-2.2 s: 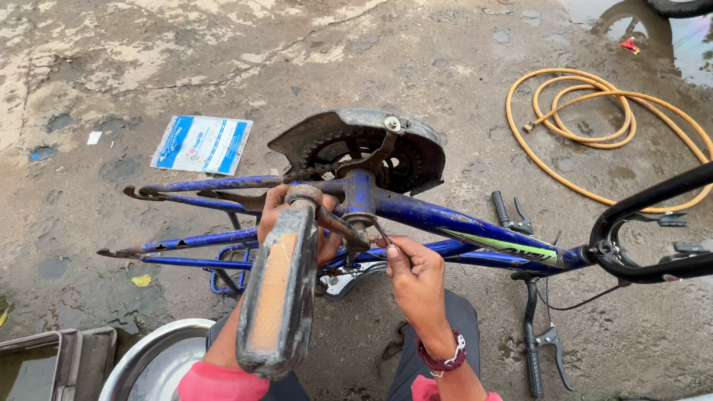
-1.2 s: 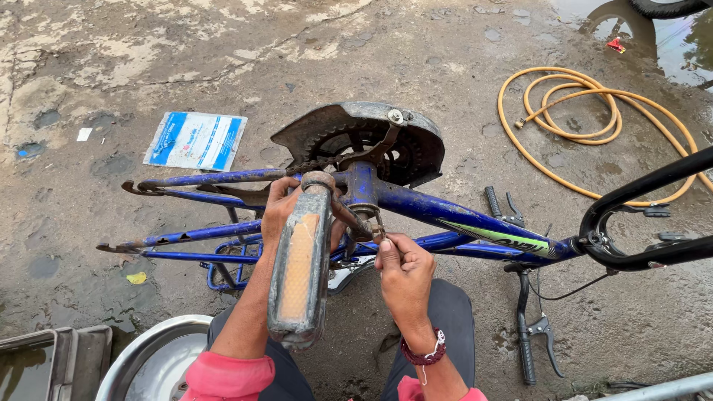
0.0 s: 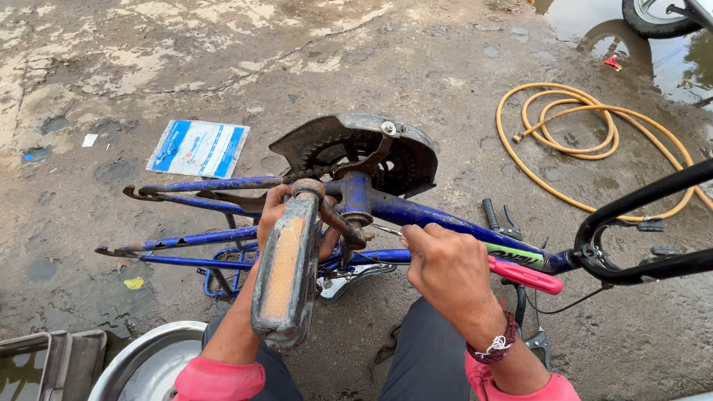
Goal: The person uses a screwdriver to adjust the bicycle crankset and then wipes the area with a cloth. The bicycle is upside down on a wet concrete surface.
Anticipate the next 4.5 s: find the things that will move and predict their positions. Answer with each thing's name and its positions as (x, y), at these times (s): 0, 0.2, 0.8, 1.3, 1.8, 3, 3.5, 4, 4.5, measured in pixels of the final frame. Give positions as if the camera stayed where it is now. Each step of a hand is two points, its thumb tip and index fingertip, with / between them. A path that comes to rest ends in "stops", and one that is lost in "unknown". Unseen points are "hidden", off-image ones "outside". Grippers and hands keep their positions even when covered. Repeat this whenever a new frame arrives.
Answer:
red-handled screwdriver: (474, 258) (452, 248) (460, 235) (461, 229) (457, 218) (444, 229) (457, 220) (490, 246) (480, 248)
bicycle crankset with pedals: (338, 223) (338, 223) (338, 223) (338, 223) (338, 223) (338, 223) (338, 223) (338, 223) (393, 210)
left hand: (338, 232)/(330, 212) (335, 233)/(333, 216) (335, 226)/(332, 207) (332, 216)/(330, 205) (330, 214)/(330, 204) (329, 213)/(332, 202) (331, 213)/(334, 199) (338, 206)/(336, 192) (479, 307)/(506, 309)
right hand: (413, 238)/(405, 231) (399, 244)/(389, 234) (403, 246)/(397, 233) (401, 246)/(393, 221) (410, 243)/(393, 218) (405, 242)/(395, 225) (407, 229)/(399, 213) (445, 261)/(423, 232) (566, 287)/(567, 270)

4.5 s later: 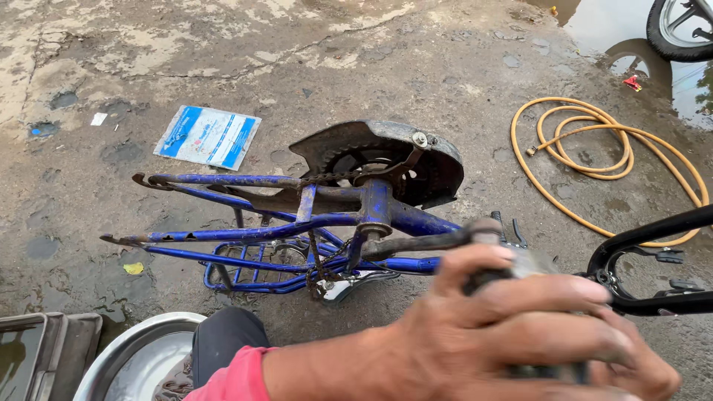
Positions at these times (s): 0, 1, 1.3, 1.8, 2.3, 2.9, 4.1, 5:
red-handled screwdriver: (510, 281) (489, 289) (496, 269) (497, 265) (538, 272) (462, 283) (466, 233) (462, 297)
bicycle crankset with pedals: (421, 243) (402, 291) (394, 288) (373, 290) (435, 293) (454, 295) (347, 278) (344, 295)
left hand: (522, 379)/(559, 391) outside/(451, 395) (401, 399)/(426, 393) (374, 388)/(381, 387) outside outside (264, 346)/(257, 321) (314, 358)/(312, 366)
right hand: (597, 325)/(600, 307) (439, 285)/(414, 266) (433, 290)/(408, 264) (429, 284)/(405, 263) (543, 286)/(539, 268) (429, 275)/(425, 267) (406, 263)/(410, 254) (430, 286)/(422, 268)

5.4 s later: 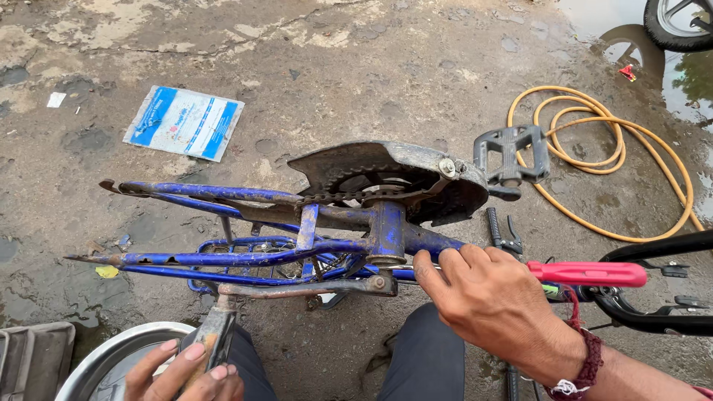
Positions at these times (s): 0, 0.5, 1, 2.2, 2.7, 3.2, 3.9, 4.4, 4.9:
red-handled screwdriver: (524, 270) (525, 260) (520, 238) (499, 224) (498, 223) (525, 295) (491, 267) (537, 305) (503, 294)
bicycle crankset with pedals: (306, 288) (306, 293) (339, 298) (319, 292) (307, 287) (347, 293) (358, 291) (363, 292) (364, 292)
left hand: (235, 371)/(233, 376) (225, 368)/(220, 376) (314, 363)/(313, 368) (247, 371)/(246, 381) (233, 370)/(221, 375) (331, 370)/(332, 374) (370, 374)/(367, 380) (367, 377)/(363, 384) (367, 377)/(361, 385)
right hand: (447, 291)/(425, 259) (461, 303)/(443, 285) (462, 272)/(447, 254) (443, 278)/(436, 263) (431, 273)/(427, 261) (473, 296)/(465, 291) (445, 280)/(440, 276) (469, 304)/(456, 286) (430, 295)/(427, 279)

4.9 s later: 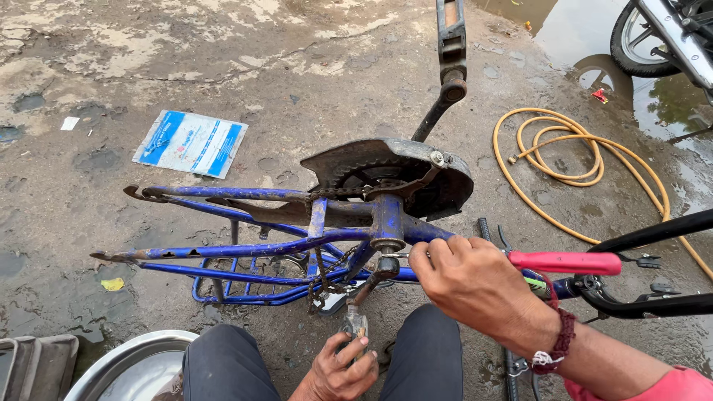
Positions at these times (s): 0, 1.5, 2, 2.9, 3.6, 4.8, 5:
red-handled screwdriver: (501, 260) (459, 310) (446, 309) (489, 287) (460, 296) (481, 273) (496, 298)
bicycle crankset with pedals: (371, 283) (348, 275) (348, 257) (343, 253) (328, 263) (318, 273) (321, 272)
left hand: (375, 363)/(370, 371) (340, 358)/(337, 364) (285, 338)/(270, 334) (280, 335)/(257, 332) (266, 333)/(255, 326) (261, 346)/(248, 344) (261, 347)/(250, 345)
right hand: (437, 265)/(434, 250) (420, 296)/(413, 278) (418, 287)/(412, 273) (448, 287)/(438, 258) (432, 270)/(429, 264) (453, 267)/(448, 259) (504, 288)/(511, 270)

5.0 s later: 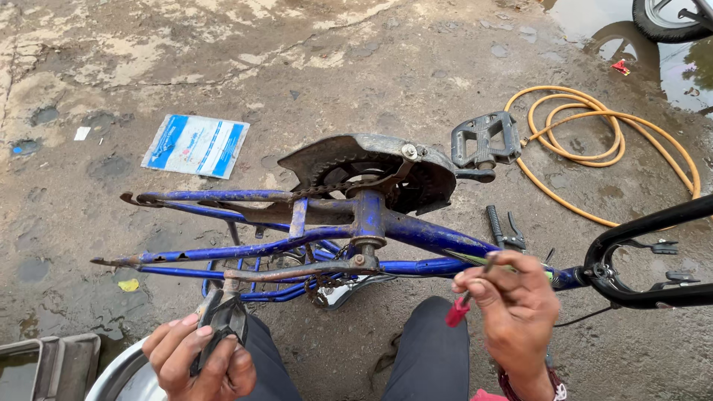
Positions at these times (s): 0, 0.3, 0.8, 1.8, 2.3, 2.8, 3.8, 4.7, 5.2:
red-handled screwdriver: (472, 292) (590, 349) (471, 364) (460, 353) (507, 305) (504, 301) (510, 237) (538, 219) (511, 229)
left hand: (240, 347)/(231, 345) (238, 353)/(231, 352) (219, 350)/(216, 342) (237, 344)/(239, 338) (242, 342)/(240, 336) (244, 344)/(239, 337) (223, 346)/(220, 341) (219, 340)/(221, 334) (232, 343)/(228, 335)
right hand: (481, 281)/(487, 262) (592, 358)/(615, 321) (406, 297)/(414, 291) (397, 281)/(410, 284) (421, 267)/(439, 268) (434, 267)/(438, 265) (456, 210)/(455, 212) (479, 196)/(477, 197) (454, 205)/(452, 210)

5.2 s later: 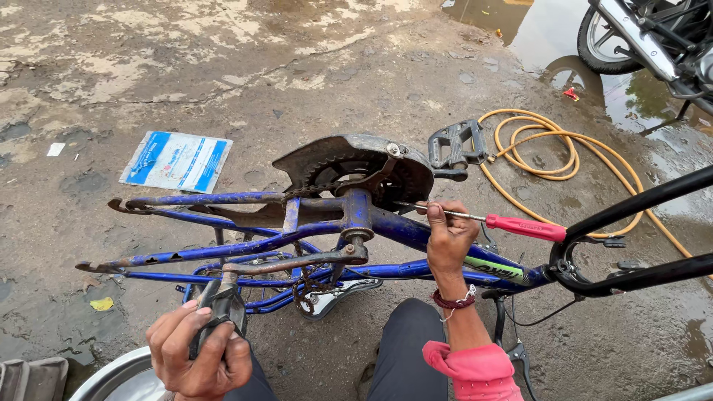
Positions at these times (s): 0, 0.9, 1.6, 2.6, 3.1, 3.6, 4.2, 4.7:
red-handled screwdriver: (482, 218) (488, 217) (477, 223) (447, 225) (441, 262) (429, 260) (422, 262) (417, 258)
bicycle crankset with pedals: (296, 261) (320, 273) (324, 272) (321, 271) (321, 266) (325, 271) stops
left hand: (233, 333)/(228, 326) (295, 352)/(297, 349) (300, 351)/(299, 347) (298, 351)/(298, 349) (296, 342)/(299, 342) (306, 346)/(305, 345) (313, 345)/(308, 345) (312, 344)/(307, 344)
right hand: (432, 200)/(430, 205) (434, 199)/(434, 203) (426, 205)/(426, 207) (402, 205)/(407, 211) (402, 224)/(407, 224) (398, 212)/(402, 211) (394, 212)/(399, 211) (394, 217)/(396, 210)

